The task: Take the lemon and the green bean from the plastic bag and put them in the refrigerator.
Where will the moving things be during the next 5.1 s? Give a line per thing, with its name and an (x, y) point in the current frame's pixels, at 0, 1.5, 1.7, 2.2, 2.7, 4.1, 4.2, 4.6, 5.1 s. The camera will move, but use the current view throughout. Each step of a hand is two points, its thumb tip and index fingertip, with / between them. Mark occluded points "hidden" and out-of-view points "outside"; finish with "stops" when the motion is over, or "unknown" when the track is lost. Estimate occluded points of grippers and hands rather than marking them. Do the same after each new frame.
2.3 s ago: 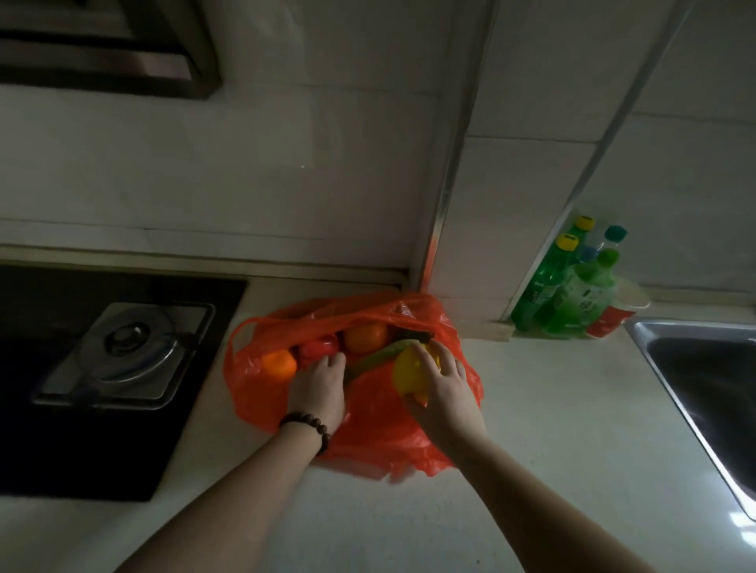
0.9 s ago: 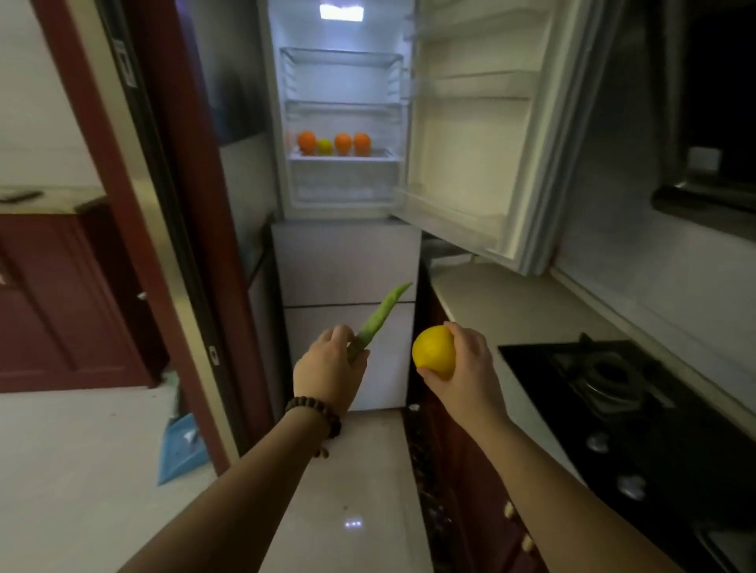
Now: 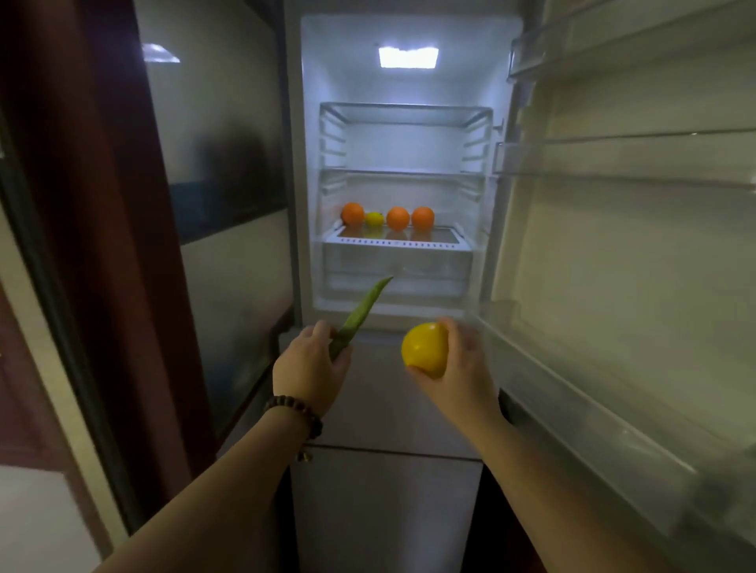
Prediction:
yellow-green apple: (426, 348) (441, 218) stops
long green bean: (359, 314) (378, 204) (379, 206) (373, 208) (369, 237) (370, 230) (372, 227) (383, 225) (409, 244)
clear plastic crisper drawer: (395, 279) (395, 279) (395, 279) (395, 279) (395, 279) (387, 279) (382, 272) (386, 275) (379, 279)
left hand: (349, 344)/(336, 339) (374, 220)/(368, 218) (374, 224)/(369, 220) (367, 224)/(362, 221) (365, 254)/(359, 252) (365, 249)/(359, 244) (365, 246)/(360, 239) (374, 240)/(370, 233) (397, 248)/(396, 245)
right hand: (408, 368)/(440, 318) (430, 219)/(451, 215) (429, 220)/(450, 217) (415, 224)/(436, 203) (384, 264)/(406, 262) (403, 277)/(410, 292) (393, 266)/(411, 266) stops

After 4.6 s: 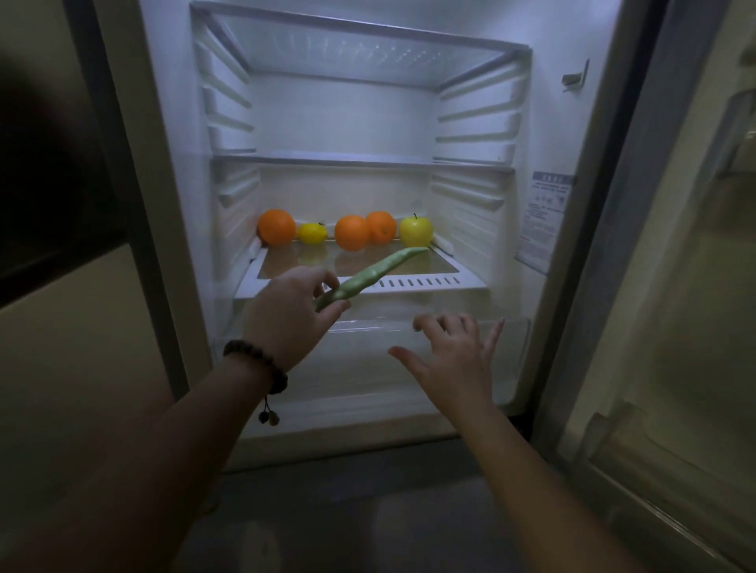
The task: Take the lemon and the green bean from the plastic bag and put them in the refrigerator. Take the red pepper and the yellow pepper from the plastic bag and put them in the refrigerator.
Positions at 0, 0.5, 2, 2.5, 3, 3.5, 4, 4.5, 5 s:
long green bean: (369, 275) (405, 294) (413, 328) (405, 336) (397, 344) stops
clear plastic crisper drawer: (376, 364) (365, 375) (369, 380) (374, 372) stops
left hand: (348, 302)/(338, 287) (381, 300)/(375, 293) (404, 333)/(397, 305) (417, 303)/(402, 295) (462, 415)/(420, 345) outside unknown
right hand: (392, 343)/(413, 326) (394, 346)/(414, 336) (398, 348)/(416, 328) (400, 346)/(417, 316) (464, 426)/(483, 366) outside unknown

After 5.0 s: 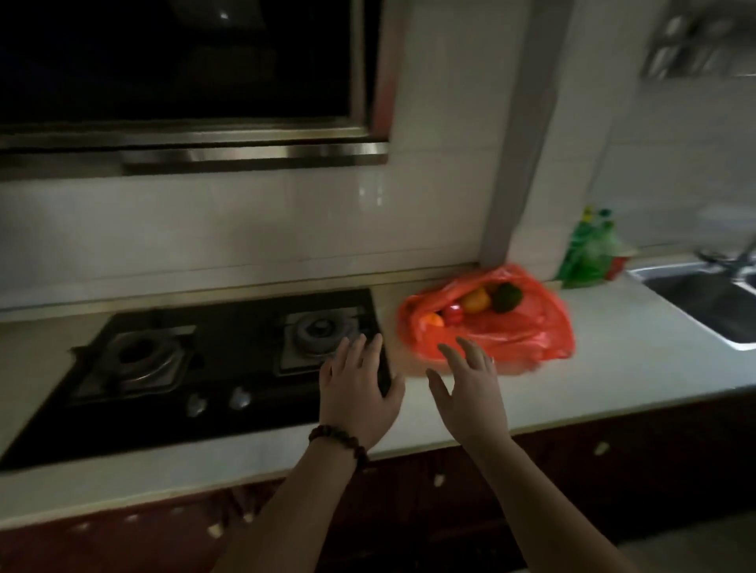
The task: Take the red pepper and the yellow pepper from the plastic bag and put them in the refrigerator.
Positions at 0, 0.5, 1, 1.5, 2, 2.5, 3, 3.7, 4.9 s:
red bell pepper: (452, 314) (452, 314) (452, 314) (452, 314) (446, 313) (449, 305) (441, 290) (383, 462) hidden
yellow-brown potato-like vegetable: (475, 300) (475, 300) (475, 300) (475, 300) (467, 297) (470, 300) (470, 285) (398, 401) hidden
left hand: (402, 368)/(376, 329) (539, 325)/(510, 298) (493, 310)/(478, 295) (456, 310)/(451, 288) (446, 317)/(444, 291) (463, 311)/(444, 282) (464, 296)/(431, 273) (412, 439)/(360, 463) unknown
right hand: (429, 370)/(440, 344) (568, 342)/(570, 322) (542, 323)/(540, 305) (490, 307)/(483, 290) (475, 306)/(459, 289) (477, 307)/(464, 291) (479, 302)/(465, 275) (407, 427)/(376, 390) unknown

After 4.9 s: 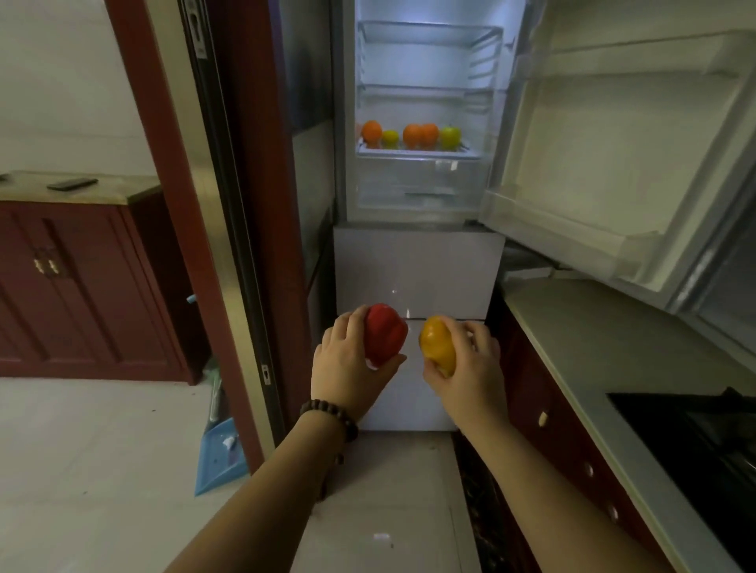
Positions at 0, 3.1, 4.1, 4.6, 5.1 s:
red bell pepper: (383, 333) (398, 169) (394, 181) stops
yellow-brown potato-like vegetable: (439, 344) (433, 153) (419, 150) (370, 180) (370, 188)
left hand: (406, 354)/(367, 304) (409, 161)/(401, 169) (420, 166)/(408, 168) (399, 168)/(387, 170) (399, 168)/(388, 168)
right hand: (424, 361)/(441, 320) (430, 150)/(424, 136) (418, 148)/(410, 133) (378, 174)/(372, 169) (373, 187)/(364, 173)

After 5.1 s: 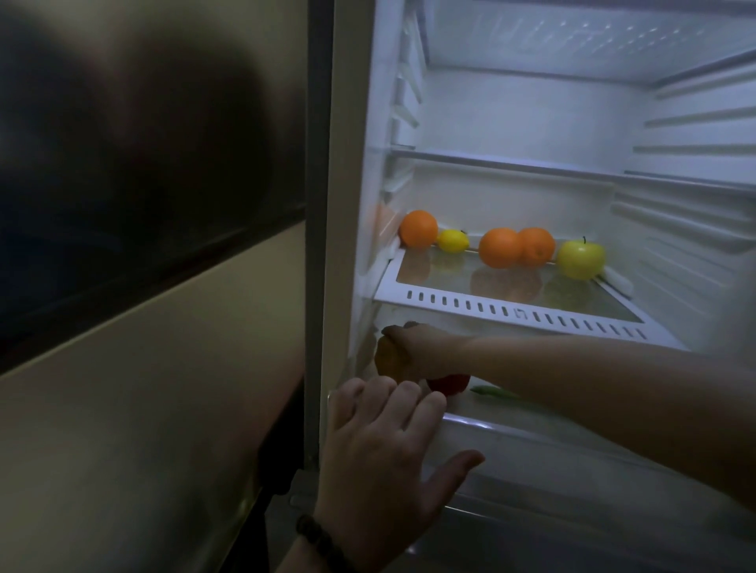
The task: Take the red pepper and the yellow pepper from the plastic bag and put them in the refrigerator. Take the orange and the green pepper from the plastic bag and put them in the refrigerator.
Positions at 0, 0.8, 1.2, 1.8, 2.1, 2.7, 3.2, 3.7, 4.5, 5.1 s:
left hand: (478, 444)/(439, 405) (476, 443)/(439, 408) (485, 498)/(454, 389) unknown
right hand: (398, 378)/(383, 331) (439, 366)/(442, 315) (593, 539)/(619, 438) unknown

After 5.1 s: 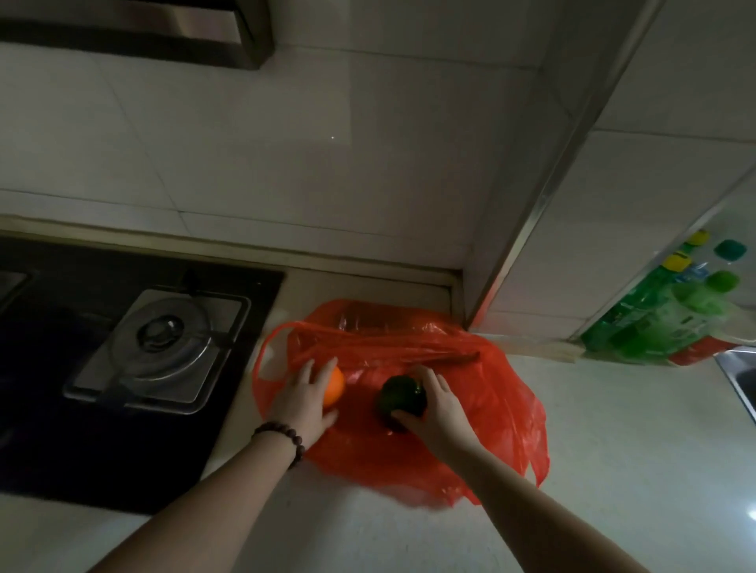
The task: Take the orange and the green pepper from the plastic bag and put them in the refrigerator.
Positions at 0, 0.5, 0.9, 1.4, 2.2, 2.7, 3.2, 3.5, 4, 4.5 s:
orange: (327, 385) (328, 370) (146, 357) outside hidden hidden hidden hidden hidden hidden
green bell pepper: (403, 401) (407, 391) (253, 347) outside hidden hidden hidden hidden hidden hidden
left hand: (335, 405)/(332, 353) (351, 390)/(323, 336) (187, 379)/(114, 315) unknown
right hand: (394, 408)/(408, 363) (397, 411)/(415, 361) (238, 380)/(262, 320) outside unknown

